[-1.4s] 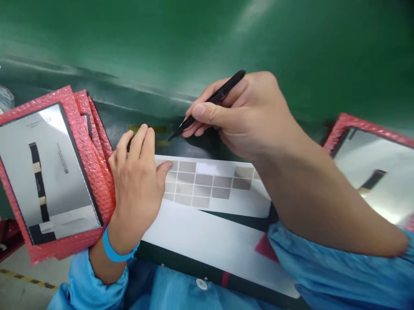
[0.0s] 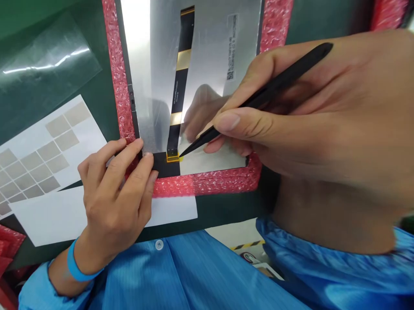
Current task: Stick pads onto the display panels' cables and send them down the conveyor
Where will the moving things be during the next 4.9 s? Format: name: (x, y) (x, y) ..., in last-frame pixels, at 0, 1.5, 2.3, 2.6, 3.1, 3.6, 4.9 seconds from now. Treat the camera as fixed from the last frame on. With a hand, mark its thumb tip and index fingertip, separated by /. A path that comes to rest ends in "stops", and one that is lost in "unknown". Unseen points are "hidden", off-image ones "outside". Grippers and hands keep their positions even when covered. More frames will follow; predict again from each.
black tweezers: (257, 99) (248, 93) (45, 119) (33, 118) outside (223, 112) (225, 105)
small yellow tape strip: (174, 158) (166, 158) (157, 172) (157, 172) (157, 172) hidden hidden
small gray adhesive pad: hidden hidden (64, 143) (66, 151) (61, 172) (168, 158) (167, 162)
left hand: (146, 174)/(156, 162) (165, 177)/(175, 152) (74, 171)/(59, 146) (75, 170)/(60, 145) (74, 169)/(56, 143) (140, 184)/(146, 166) (145, 179)/(149, 160)
right hand: (190, 114)/(224, 125) (200, 86)/(232, 96) (11, 134)/(58, 119) outside/(61, 120) unknown

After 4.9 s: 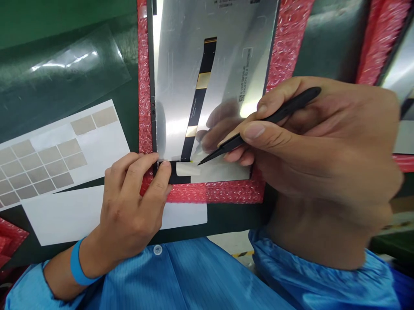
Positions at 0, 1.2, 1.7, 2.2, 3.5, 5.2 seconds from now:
black tweezers: (260, 125) (255, 128) (268, 128) (250, 126) (207, 193) hidden
display panel on red bubble wrap: (210, 82) (210, 82) (210, 82) (213, 108) outside outside
small gray adhesive pad: (188, 169) (184, 167) (171, 156) outside stops
left hand: (160, 183)/(169, 166) (156, 180)/(174, 165) (190, 192)/(191, 160) (160, 183)/(155, 159) outside outside
right hand: (225, 122)/(259, 124) (217, 125)/(244, 125) (233, 120)/(263, 123) (227, 119)/(253, 116) (193, 195)/(204, 177) unknown

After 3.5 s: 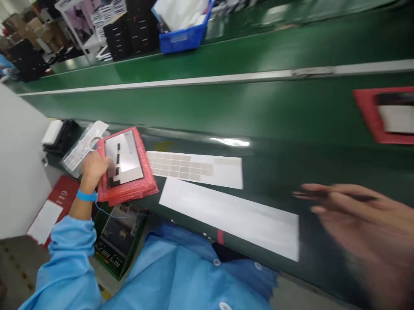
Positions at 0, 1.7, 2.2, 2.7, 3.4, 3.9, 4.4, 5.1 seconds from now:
black tweezers: (330, 197) outside outside outside (252, 137) (198, 123) (189, 124) (189, 125)
display panel on red bubble wrap: (391, 114) (407, 90) outside (287, 173) (284, 162) stops
left hand: (114, 151)/(111, 151) (379, 71)/(363, 66) outside (282, 172)/(275, 177) (217, 168)/(218, 155) (173, 151)/(172, 141) stops
right hand: (321, 189)/(328, 193) outside outside outside (239, 138)/(247, 140) (187, 128)/(190, 126) (179, 128)/(184, 128) (181, 130)/(182, 128)

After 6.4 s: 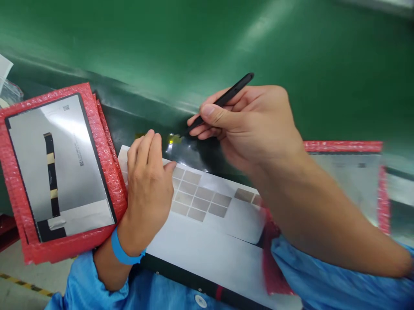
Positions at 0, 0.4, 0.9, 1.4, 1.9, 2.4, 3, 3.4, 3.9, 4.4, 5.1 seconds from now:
black tweezers: (217, 105) outside outside outside outside outside outside outside outside outside (343, 169)
display panel on red bubble wrap: (336, 198) (336, 198) (386, 213) (392, 213) (394, 216) (391, 215) (358, 213) stops
small yellow tape strip: (173, 139) outside (387, 276) (366, 273) (379, 277) (370, 273) (348, 265) (326, 256) (317, 256) (309, 257) (309, 257)
left hand: (168, 161)/(163, 134) (249, 201)/(270, 185) (319, 276)/(354, 239) (325, 281)/(353, 240) (324, 283)/(362, 244) (322, 282)/(359, 246) (333, 292)/(338, 265) (331, 288)/(335, 263) (323, 287)/(331, 256) (249, 213)/(258, 187) (243, 203)/(253, 177)
right hand: (184, 107)/(201, 113) outside outside outside outside outside outside outside (405, 248)/outside outside (298, 163)/(316, 165)

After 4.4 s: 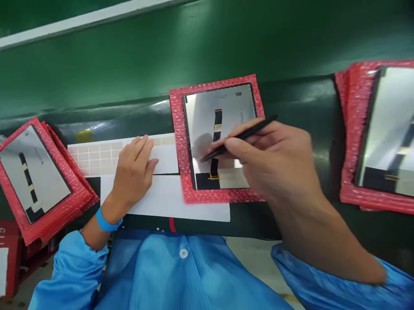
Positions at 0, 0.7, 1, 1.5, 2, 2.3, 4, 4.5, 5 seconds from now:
black tweezers: (238, 139) (174, 115) (174, 115) (266, 143) (256, 141) (255, 141) (265, 139) (253, 144) hidden
display panel on red bubble wrap: (221, 138) (221, 138) (221, 138) (221, 138) (221, 138) (221, 138) (221, 138) (213, 138) (190, 141)
small gray adhesive pad: (157, 141) (157, 141) (155, 140) (232, 171) (222, 173) (222, 173) (215, 169) (207, 174) (171, 196)
left hand: (153, 161)/(153, 144) (157, 158)/(154, 139) (158, 158)/(153, 136) (191, 179)/(202, 174) (198, 186)/(208, 177) (198, 186)/(209, 177) (214, 194)/(222, 166) (206, 128)/(174, 122) (152, 129)/(154, 131)
right hand: (217, 138)/(230, 136) (158, 121)/(168, 118) (158, 118)/(170, 118) (248, 144)/(264, 141) (234, 145)/(248, 143) (234, 147)/(249, 143) (241, 143)/(260, 137) (238, 140)/(253, 137) unknown

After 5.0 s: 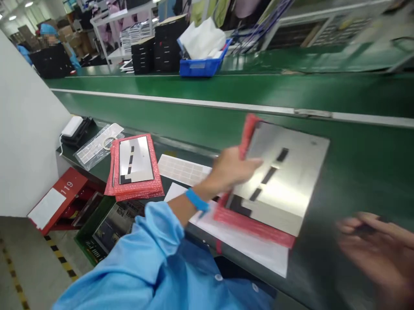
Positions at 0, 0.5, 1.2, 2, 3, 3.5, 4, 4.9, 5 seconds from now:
black tweezers: hidden hidden (216, 182) (336, 163) (237, 148) (237, 148) (238, 147) (235, 147) (235, 146)
display panel on red bubble wrap: (278, 178) (130, 164) (126, 157) stops
small gray adhesive pad: (248, 205) (122, 181) hidden hidden hidden hidden hidden hidden hidden
white sheet of gray pads: (186, 171) (186, 171) (196, 172) (217, 187) (226, 178) stops
left hand: (254, 155)/(250, 159) (122, 154)/(118, 154) (149, 154)/(144, 147) (278, 176)/(267, 175) (199, 159)/(210, 155) stops

